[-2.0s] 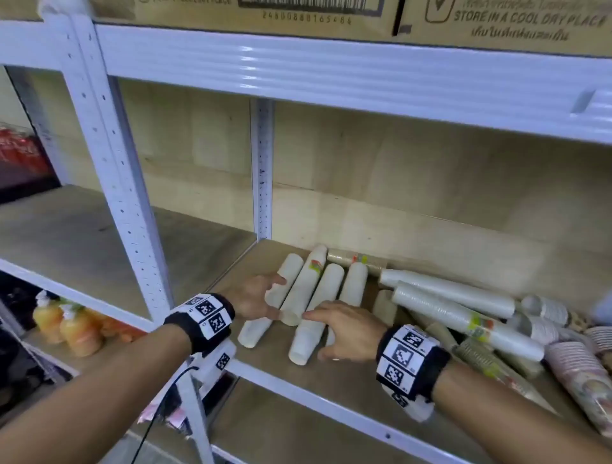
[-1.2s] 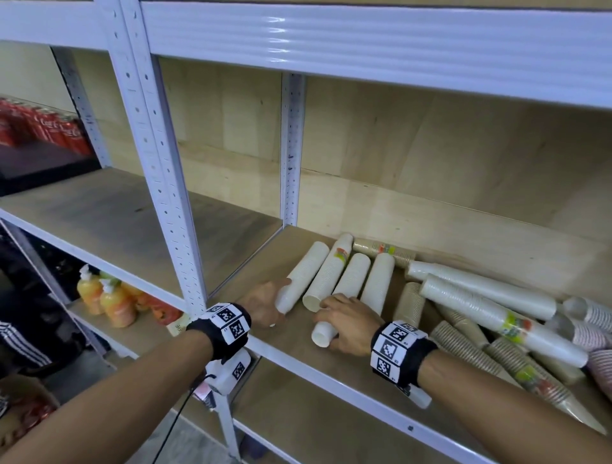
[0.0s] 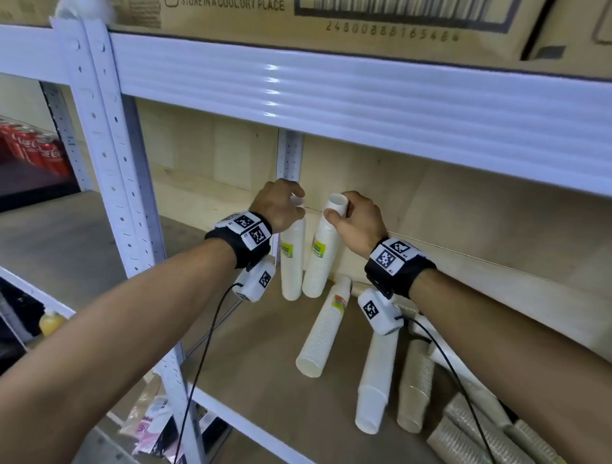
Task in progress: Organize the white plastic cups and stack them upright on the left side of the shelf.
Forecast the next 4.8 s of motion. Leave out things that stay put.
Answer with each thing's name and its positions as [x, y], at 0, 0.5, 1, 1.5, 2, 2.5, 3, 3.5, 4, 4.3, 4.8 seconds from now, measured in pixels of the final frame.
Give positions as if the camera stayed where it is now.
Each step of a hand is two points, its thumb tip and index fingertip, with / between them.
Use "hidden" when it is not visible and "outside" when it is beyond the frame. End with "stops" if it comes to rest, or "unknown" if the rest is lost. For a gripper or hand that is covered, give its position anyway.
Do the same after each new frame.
white plastic cup stack: [293, 254] [285, 245] [284, 241] [284, 237] [298, 255] stops
white plastic cup stack: [323, 247] [308, 246] [307, 242] [307, 239] [317, 255] stops
white plastic cup stack: [324, 326] [324, 326] [324, 326] [324, 326] [324, 326] [324, 326] [324, 326] [327, 326] [314, 325] [313, 325] [317, 276]
white plastic cup stack: [379, 373] [379, 373] [379, 373] [379, 373] [379, 373] [379, 373] [379, 373] [375, 366] [363, 360] [361, 356] [351, 290]
left hand: [303, 210]/[302, 195] [303, 205]/[301, 193] [304, 204]/[300, 193] [301, 205]/[297, 191] [310, 193]/[303, 173] [360, 240]/[353, 214] [346, 337]/[336, 302] [331, 350]/[324, 309] [303, 349]/[300, 311] [303, 349]/[300, 313] [308, 323]/[301, 288]
right hand: [327, 209]/[332, 200] [310, 214]/[317, 203] [313, 213]/[315, 195] [310, 211]/[316, 194] [329, 217]/[342, 195] [369, 295]/[372, 256] [385, 403]/[370, 347] [374, 411]/[356, 363] [351, 402]/[335, 362] [346, 388]/[333, 361] [341, 297]/[346, 274]

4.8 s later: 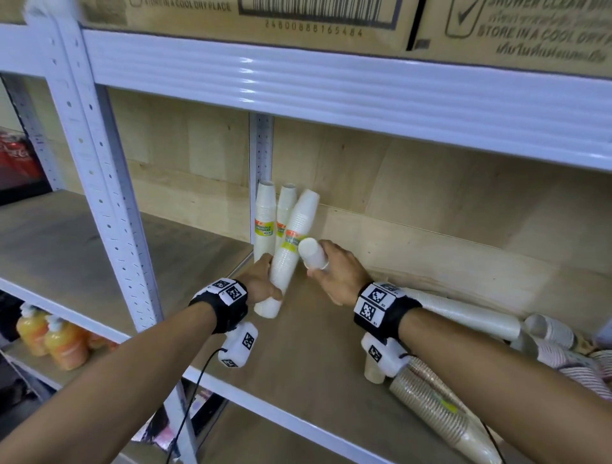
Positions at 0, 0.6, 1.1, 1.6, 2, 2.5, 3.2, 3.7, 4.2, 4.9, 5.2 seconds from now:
white plastic cup stack: [288, 253] [287, 265] [287, 265] [286, 265] [267, 244] [250, 242] [265, 236] stops
white plastic cup stack: [314, 256] [313, 268] [311, 266] [311, 266] [294, 247] [274, 245] [286, 237] stops
white plastic cup stack: [459, 313] [459, 313] [459, 313] [459, 313] [459, 313] [459, 313] [459, 313] [459, 313] [459, 313] [464, 294] [469, 291]
left hand: [283, 297]/[276, 267] [290, 309]/[285, 270] [299, 261]/[290, 234] [306, 226]/[299, 215] [283, 206]/[278, 194] [265, 208]/[258, 190] [294, 174]/[287, 152] [391, 225]/[388, 200] [403, 291]/[401, 273] [391, 299]/[401, 284] [402, 291]/[409, 276]
right hand: [309, 268]/[314, 248] [311, 241]/[324, 235] [307, 225]/[322, 218] [309, 219]/[315, 215] [295, 204]/[300, 201] [274, 205]/[279, 200] [316, 181]/[327, 170] [423, 230]/[431, 219] [489, 342]/[501, 323] [497, 373]/[504, 347] [508, 371]/[514, 348]

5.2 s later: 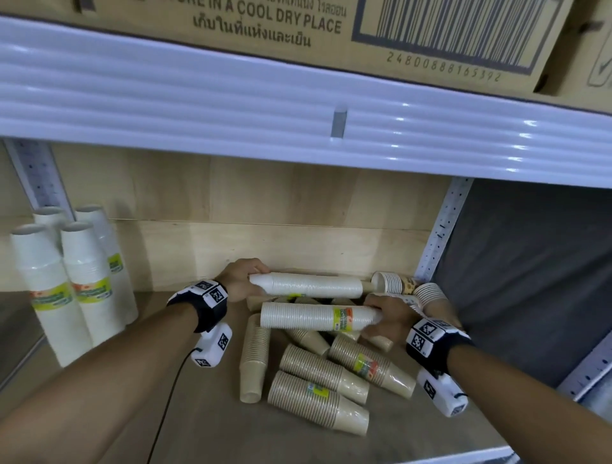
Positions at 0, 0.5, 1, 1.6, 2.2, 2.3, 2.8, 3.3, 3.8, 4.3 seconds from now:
white plastic cup stack: [307, 285] [283, 254] [192, 253] [149, 305] [147, 310] [148, 309] [143, 310] [46, 329] [3, 348] [5, 320]
white plastic cup stack: [320, 317] [323, 294] [242, 258] [178, 304] [177, 306] [177, 305] [172, 306] [88, 325] [45, 342] [52, 300]
left hand: [264, 294]/[268, 276] [266, 229]/[267, 212] [197, 195]/[195, 169] [157, 253]/[161, 237] [154, 250]/[154, 250] [155, 248]/[155, 243] [150, 247]/[151, 238] [50, 252]/[56, 236] [0, 271]/[7, 249] [35, 207]/[35, 191]
right hand: [361, 336]/[362, 313] [351, 274]/[358, 253] [254, 213]/[258, 177] [176, 264]/[176, 231] [169, 250]/[174, 242] [168, 250]/[174, 235] [162, 249]/[164, 242] [79, 257]/[85, 249] [25, 275]/[37, 262] [86, 248]/[97, 226]

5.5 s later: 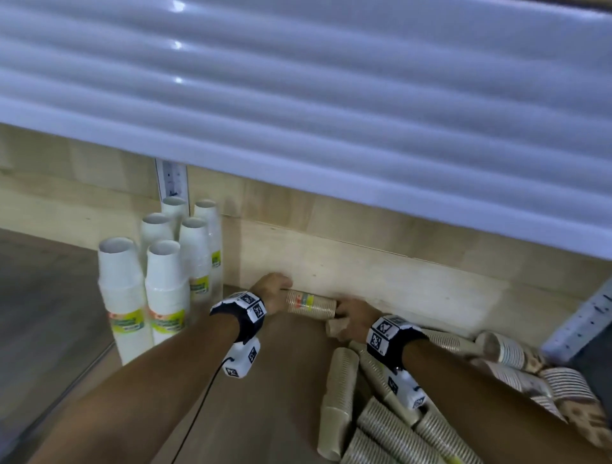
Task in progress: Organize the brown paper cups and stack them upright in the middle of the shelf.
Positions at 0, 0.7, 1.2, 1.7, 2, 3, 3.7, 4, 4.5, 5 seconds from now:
brown paper cup stack: [308, 304] [305, 305] [300, 301] [259, 322] [251, 330] [252, 335] outside stops
brown paper cup stack: [339, 327] [343, 321] [354, 305] [289, 316] stops
brown paper cup stack: [365, 452] [365, 452] [365, 452] [365, 452] [365, 452] [365, 452] [365, 452] [365, 452] [365, 452] outside
left hand: [286, 307]/[287, 283] [279, 314]/[285, 289] [295, 280]/[304, 262] [267, 291]/[280, 270] [265, 297]/[273, 274] [268, 285]/[272, 270] [342, 324]/[339, 299] [359, 378]/[354, 345] [353, 429]/[339, 370] [342, 452]/[341, 375]
right hand: [338, 338]/[335, 312] [343, 326]/[342, 319] [349, 297]/[352, 276] [290, 298]/[295, 274] [279, 300]/[288, 273] [282, 291]/[286, 267] [341, 328]/[348, 296] [386, 401]/[390, 363] outside/[408, 449] outside

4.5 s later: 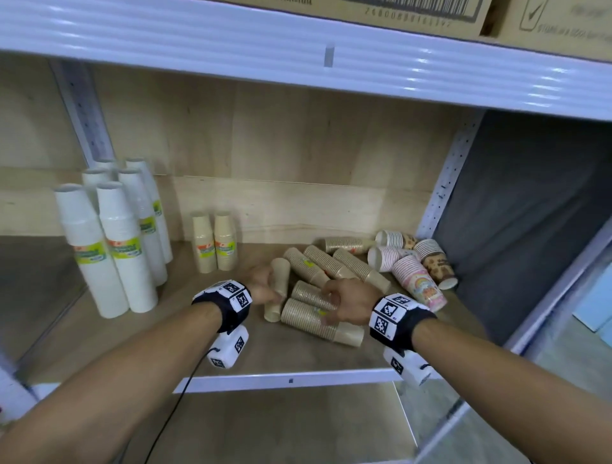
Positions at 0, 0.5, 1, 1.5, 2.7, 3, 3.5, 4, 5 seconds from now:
brown paper cup stack: [277, 289] [276, 289] [269, 275] [221, 268] [191, 257] [189, 255] [189, 254] [186, 252] [190, 242]
brown paper cup stack: [321, 322] [317, 324] [305, 308] [271, 273] [223, 258] stops
left hand: [286, 297]/[274, 269] [281, 312]/[275, 271] [258, 285]/[251, 264] [229, 242]/[228, 228] [204, 232]/[202, 229] [204, 230]/[197, 228] [201, 232]/[204, 229] [201, 229]/[198, 228] [210, 214]/[208, 206]
right hand: [321, 321]/[321, 295] [323, 349]/[326, 321] [312, 314]/[310, 290] [271, 260]/[268, 245] [218, 237]/[217, 230] [215, 233]/[221, 230] [219, 233]/[220, 230] [218, 231]/[219, 229] [222, 223]/[231, 211]

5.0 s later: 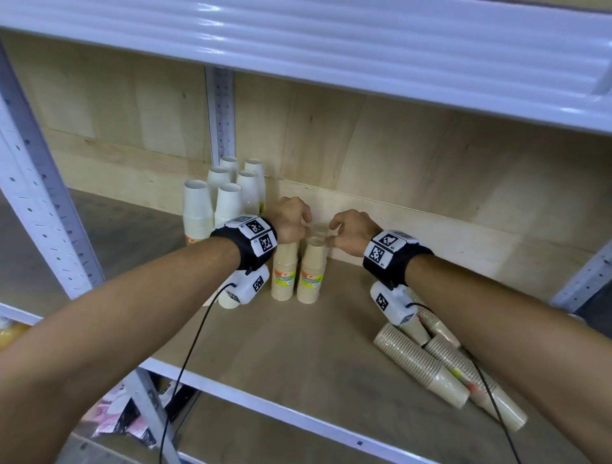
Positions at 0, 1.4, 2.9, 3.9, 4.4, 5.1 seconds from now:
brown paper cup stack: [421, 365] [448, 384] [392, 311] [341, 314] stops
brown paper cup stack: [475, 382] [479, 383] [427, 307] [365, 311] stops
left hand: [310, 229]/[309, 219] [437, 387]/[446, 365] [387, 295]/[390, 272] [362, 281]/[345, 269] [360, 279]/[345, 272] [359, 277]/[351, 266]
right hand: [320, 240]/[330, 228] [485, 404]/[493, 375] [434, 285]/[438, 271] [371, 281]/[371, 270] stops

